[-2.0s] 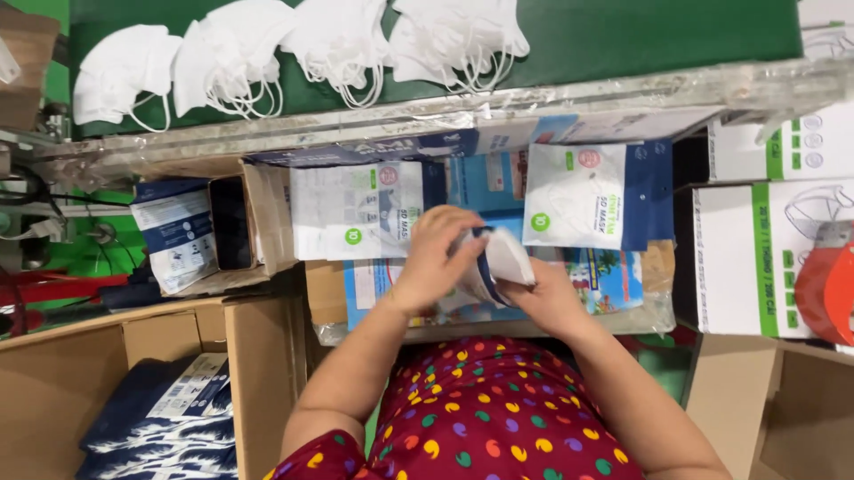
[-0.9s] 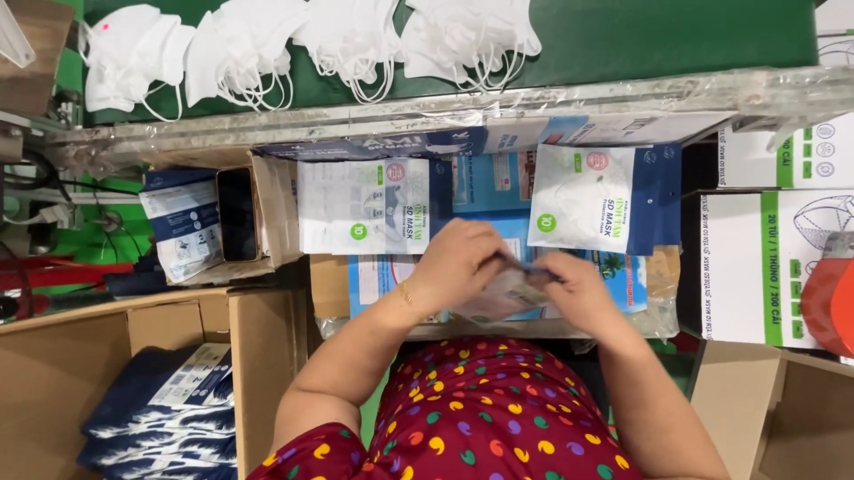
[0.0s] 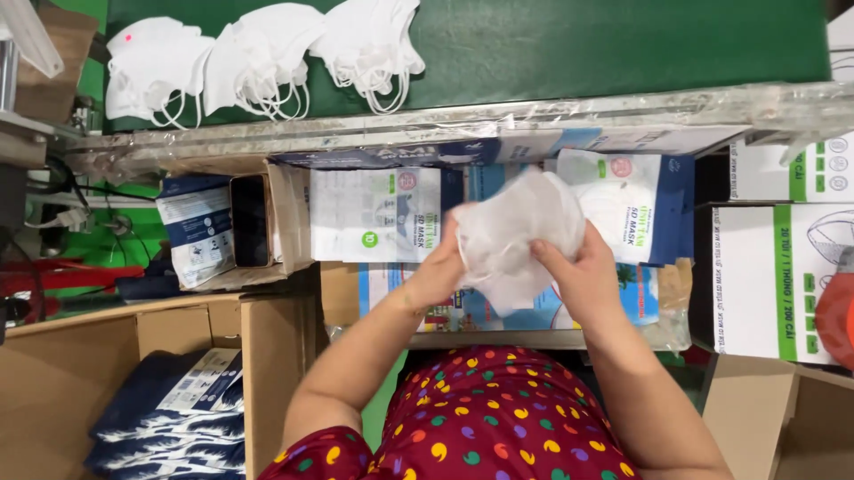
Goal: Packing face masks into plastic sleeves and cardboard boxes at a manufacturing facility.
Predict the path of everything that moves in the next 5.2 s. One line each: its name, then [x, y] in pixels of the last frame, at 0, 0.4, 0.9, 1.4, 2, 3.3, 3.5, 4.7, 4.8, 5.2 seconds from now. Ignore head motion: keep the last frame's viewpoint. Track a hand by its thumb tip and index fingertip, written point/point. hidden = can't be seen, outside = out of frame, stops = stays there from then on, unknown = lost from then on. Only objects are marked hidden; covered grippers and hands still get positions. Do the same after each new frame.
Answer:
stack of white face masks: [518, 237] [496, 294] [507, 298] [529, 280] [503, 274] hidden hidden hidden hidden hidden
white and navy mask sleeve: [406, 215] [406, 215] [406, 215] [414, 210] [450, 219] [502, 308] [506, 311] hidden hidden hidden
bunch of filled mask sleeves: [630, 209] [630, 209] [630, 209] [630, 209] [630, 209] [630, 209] [630, 209] [565, 281] [569, 278] [610, 278]
left hand: [477, 248]/[471, 199] [463, 316]/[466, 239] [490, 307]/[514, 263] [453, 230]/[450, 212] [481, 271]/[475, 259] [518, 291]/[508, 284] [521, 290]/[514, 283] [525, 285]/[549, 242] [528, 290]/[548, 248] [583, 328]/[598, 302]
right hand: [541, 254]/[554, 220] [522, 301]/[522, 282] [504, 310]/[506, 283] [537, 296]/[532, 273] [515, 277]/[519, 261] [523, 300]/[527, 277] [528, 297]/[526, 291] [599, 298]/[602, 267] [583, 312]/[641, 257] [652, 296]/[656, 287]

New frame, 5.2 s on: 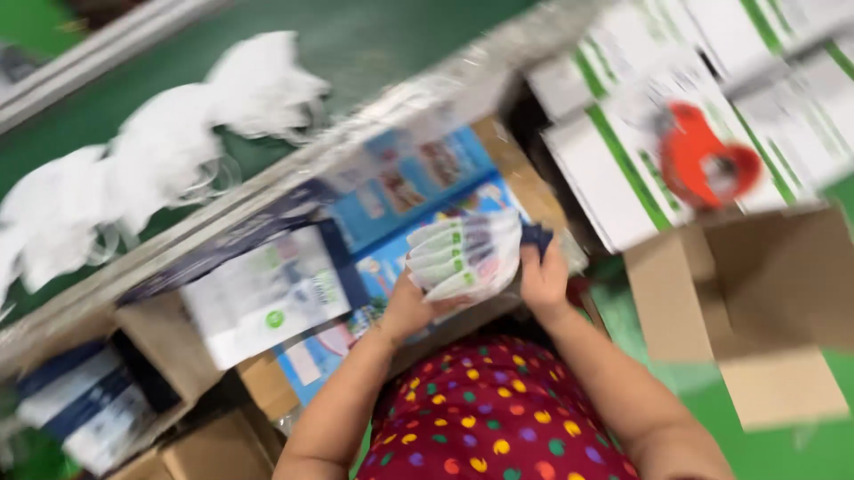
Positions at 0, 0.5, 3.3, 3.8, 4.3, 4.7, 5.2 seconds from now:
bunch of filled mask sleeves: [470, 253] [749, 324] hidden hidden hidden [646, 298] [646, 298]
stack of white face masks: [267, 88] [267, 88] [267, 88] [267, 88] [391, 6] [424, 243] [401, 264]
left hand: [475, 307]/[475, 278] [492, 274]/[481, 228] [453, 203]/[475, 196] [424, 147]/[425, 123] [382, 55]/[376, 27] [361, 286]/[332, 228] [399, 303]/[386, 250]
right hand: [529, 243]/[529, 232] [785, 292]/[787, 289] unknown

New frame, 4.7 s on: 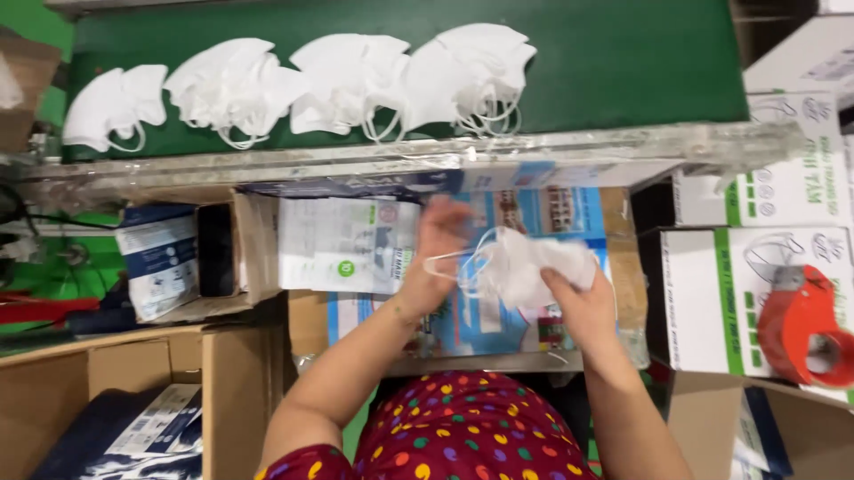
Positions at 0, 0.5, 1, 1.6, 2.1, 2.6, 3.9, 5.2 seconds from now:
stack of white face masks: [531, 267] [492, 273] [528, 260] [488, 258] [500, 277] hidden hidden hidden
white and navy mask sleeve: [378, 245] [378, 245] [369, 239] [425, 260] [450, 311] [465, 314] [555, 233] [555, 233]
stack of white face masks: [470, 75] [470, 75] [470, 75] [470, 75] [470, 75] [470, 75] [501, 238] [476, 289]
left hand: [475, 276]/[468, 213] [474, 306]/[493, 255] [419, 254]/[420, 238] [461, 277]/[450, 271] [468, 260]/[464, 254] [487, 275]/[484, 264] [468, 277]/[477, 239] [453, 299]/[457, 247]
right hand: [545, 281]/[552, 257] [482, 298]/[493, 263] [534, 279]/[531, 256] [491, 267]/[497, 255] [498, 302]/[492, 285] [503, 292]/[507, 267] [504, 268]/[504, 246] [475, 310]/[498, 264]

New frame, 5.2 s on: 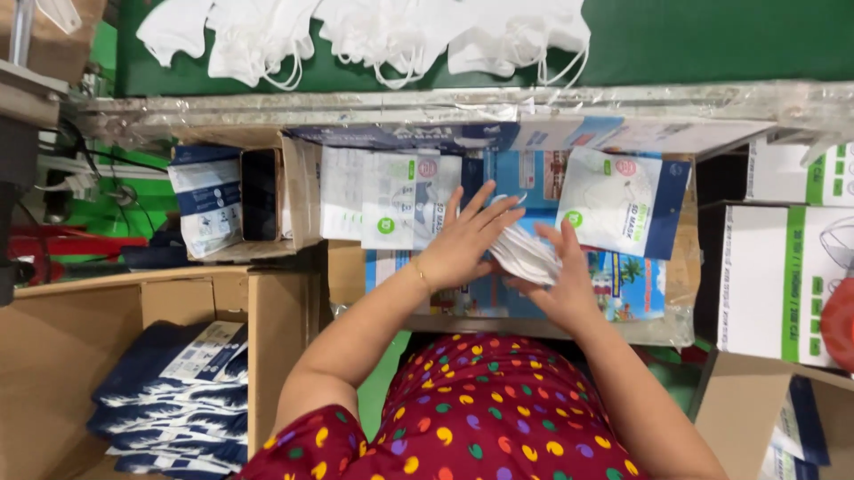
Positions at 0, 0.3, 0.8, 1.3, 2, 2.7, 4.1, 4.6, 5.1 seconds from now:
stack of white face masks: [524, 253] [521, 254] [532, 249] [566, 258] [501, 242] [527, 240] hidden hidden hidden
white and navy mask sleeve: [416, 201] [416, 201] [416, 201] [413, 198] [449, 200] [493, 265] [606, 202] [606, 224] [606, 224]
left hand: [500, 262]/[511, 208] [496, 268]/[522, 222] [499, 264]/[534, 220] [462, 212]/[457, 191] [481, 226]/[476, 219] [503, 224]/[497, 217] [537, 423]/[534, 391] outside [242, 470]/[254, 439]
right hand: [521, 275]/[551, 229] [513, 280]/[528, 229] [517, 261]/[522, 232] [581, 278]/[576, 265] [510, 254]/[511, 236] [531, 265]/[523, 253] [648, 206]/[651, 195] unknown

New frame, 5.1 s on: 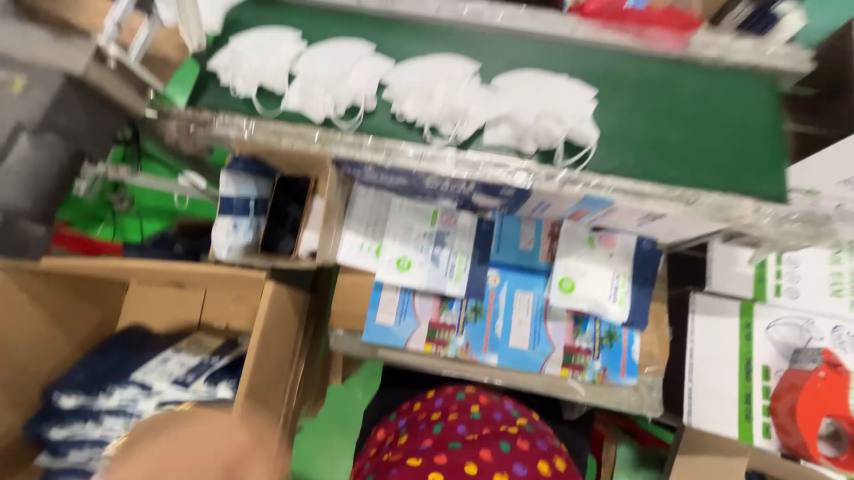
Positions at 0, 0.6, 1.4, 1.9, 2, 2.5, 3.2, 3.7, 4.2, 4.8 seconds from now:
stack of white face masks: [542, 112] [553, 105] [495, 320] [512, 313] [514, 307] [570, 407] [510, 311] [521, 310] [527, 306] hidden
white and navy mask sleeve: [432, 248] [432, 248] [432, 248] [432, 248] [432, 248] [436, 248] [433, 249] [485, 251] [493, 325] [506, 342]
left hand: [257, 435]/[278, 403] [555, 122]/[561, 92] [475, 331]/[500, 280] [486, 326]/[512, 278] [487, 313]/[514, 274] [470, 272]/[472, 250] [475, 263]/[472, 256] [503, 295]/[493, 292] [508, 286]/[504, 262] [521, 315]/[515, 308]

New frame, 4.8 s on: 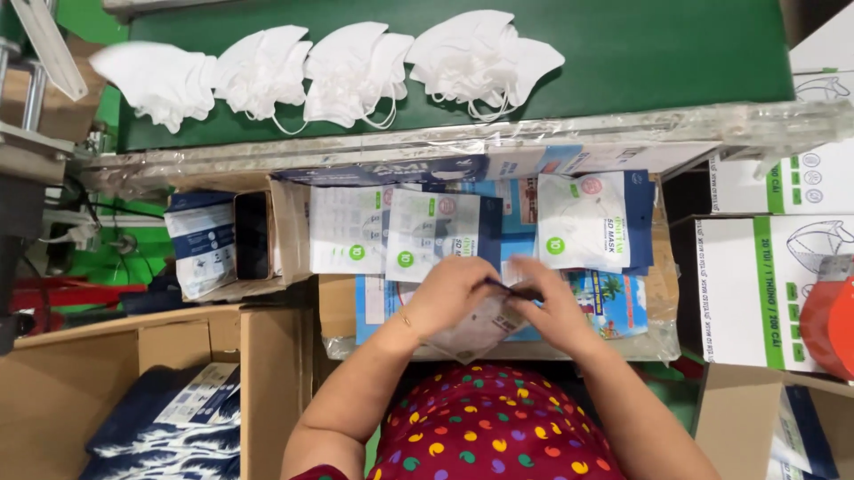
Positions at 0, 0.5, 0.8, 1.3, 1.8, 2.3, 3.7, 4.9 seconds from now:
white and navy mask sleeve: [480, 321] [610, 217] [593, 222] stops
stack of white face masks: [480, 60] [480, 60] [473, 34] [507, 279] [503, 292] [512, 292] [519, 281] hidden
white and navy mask sleeve: [443, 235] [443, 235] [443, 235] [443, 235] [443, 235] [443, 235] [440, 273] [497, 314]
left hand: [499, 285]/[492, 279] [507, 126]/[480, 75] [477, 76]/[467, 33] [471, 304]/[458, 234] [477, 316]/[493, 260] [487, 298]/[507, 263] [491, 295]/[481, 295] [498, 300]/[495, 292]
right hand: [519, 297]/[518, 275] [644, 223]/[633, 225] [638, 229]/[675, 204] [518, 298]/[520, 270] [501, 318]/[520, 271] [504, 308]/[502, 287] [512, 286]/[517, 275] [521, 303]/[516, 295]

